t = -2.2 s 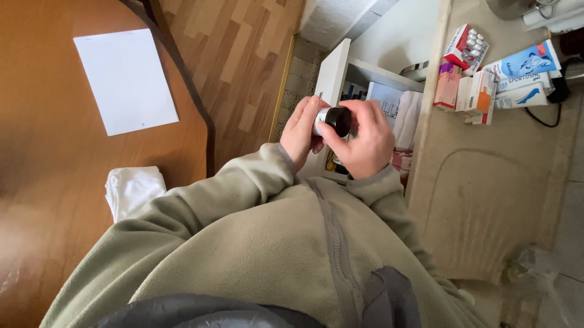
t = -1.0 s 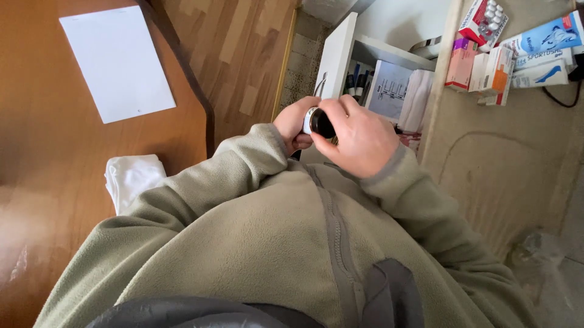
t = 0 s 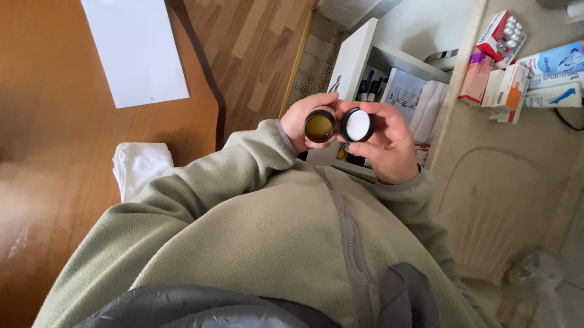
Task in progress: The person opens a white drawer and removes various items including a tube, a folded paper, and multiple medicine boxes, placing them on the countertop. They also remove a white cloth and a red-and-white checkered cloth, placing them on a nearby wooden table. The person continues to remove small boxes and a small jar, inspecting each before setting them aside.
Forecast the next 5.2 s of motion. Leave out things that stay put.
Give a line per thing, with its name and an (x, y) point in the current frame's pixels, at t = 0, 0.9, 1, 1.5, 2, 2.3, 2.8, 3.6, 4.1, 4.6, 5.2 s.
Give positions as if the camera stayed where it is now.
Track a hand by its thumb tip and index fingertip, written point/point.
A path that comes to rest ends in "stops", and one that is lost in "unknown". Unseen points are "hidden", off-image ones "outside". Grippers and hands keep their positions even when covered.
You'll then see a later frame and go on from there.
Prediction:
small amber glass jar with white label: (319, 126) (391, 94) (388, 94) (381, 110) (371, 141) (362, 146) (369, 118) (396, 124) (434, 130) (503, 139) (510, 125)
black jar lid: (357, 125) (436, 96) (426, 98) (411, 116) (421, 153) (399, 157) (387, 124) (423, 134) (463, 138) (527, 148) (526, 124)
left hand: (336, 93)/(341, 118) (388, 40)/(412, 94) (382, 41)/(389, 94) (387, 68)/(384, 98) (392, 112)/(375, 142) (388, 125)/(365, 150) (374, 85)/(374, 104) (399, 99)/(394, 110) (446, 107)/(440, 116) (433, 123)/(420, 118) (374, 135)/(370, 137)
right hand: (348, 149)/(363, 107) (412, 118)/(460, 72) (407, 118)/(442, 80) (408, 121)/(388, 110) (401, 160)/(396, 161) (378, 170)/(376, 166) (400, 101)/(404, 140) (399, 133)/(420, 114) (452, 136)/(458, 122) (514, 142)/(522, 141) (513, 127)/(537, 122)

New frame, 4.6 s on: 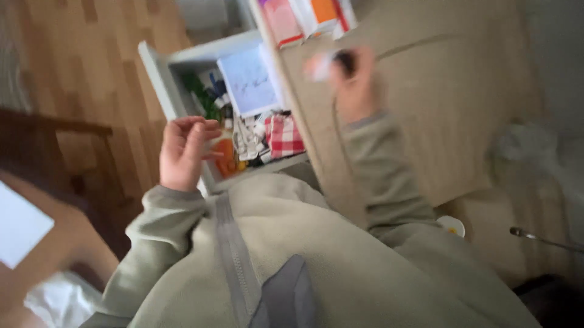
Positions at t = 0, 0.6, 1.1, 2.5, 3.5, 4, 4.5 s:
small amber glass jar with white label: (327, 67) (373, 23) (365, 14) hidden hidden hidden hidden
black jar lid: (344, 63) (380, 14) (371, 6) hidden hidden hidden hidden
red-and-white checkered cloth: (285, 136) (285, 136) (285, 136) (175, 159) (61, 305) outside outside
left hand: (199, 126)/(198, 123) (158, 175)/(162, 176) (163, 179)/(168, 180) (109, 200)/(162, 179) outside outside outside
right hand: (333, 64)/(346, 55) (377, 22)/(392, 2) (375, 39)/(388, 19) (165, 166)/(162, 147) (31, 303)/(26, 301) outside outside

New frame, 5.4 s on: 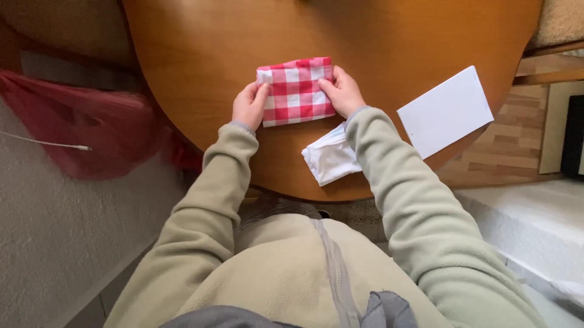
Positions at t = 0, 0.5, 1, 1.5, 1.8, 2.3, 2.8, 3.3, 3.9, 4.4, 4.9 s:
plain white folded cloth: (332, 155) (332, 155) (332, 155) (342, 151) (342, 150) (338, 151) (305, 92) (303, 101) stops
left hand: (270, 86)/(271, 88) (302, 103)/(299, 74) (276, 123)/(273, 120) (322, 169)/(308, 171) (317, 167)/(312, 173) (328, 160)/(319, 164) (281, 97)/(269, 91) (276, 106)/(260, 103) (418, 235)/(413, 226) (479, 297)/(476, 289) (488, 301)/(486, 297)
right hand: (318, 80)/(321, 76) (307, 107)/(308, 75) (383, 112)/(380, 98) (377, 141)/(380, 139) (372, 131)/(377, 134) (356, 152)/(368, 149) (335, 90)/(347, 76) (368, 128)/(383, 119) (403, 304)/(404, 304) outside outside

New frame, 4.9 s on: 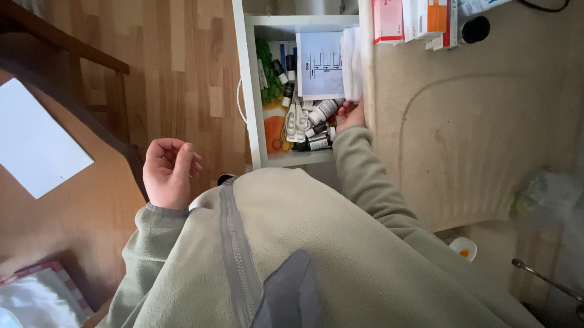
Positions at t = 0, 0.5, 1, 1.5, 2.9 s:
white cloth with gray stripes: (352, 64) (325, 74) (215, 105) (76, 193) (92, 232)
left hand: (187, 145)/(184, 147) (189, 154)/(188, 156) (130, 144)/(195, 132) outside/(29, 194) (90, 249)/(75, 252)
right hand: (365, 92)/(356, 101) (337, 90)/(329, 102) (230, 165)/(247, 153) (149, 194)/(160, 176) (111, 216)/(89, 213)

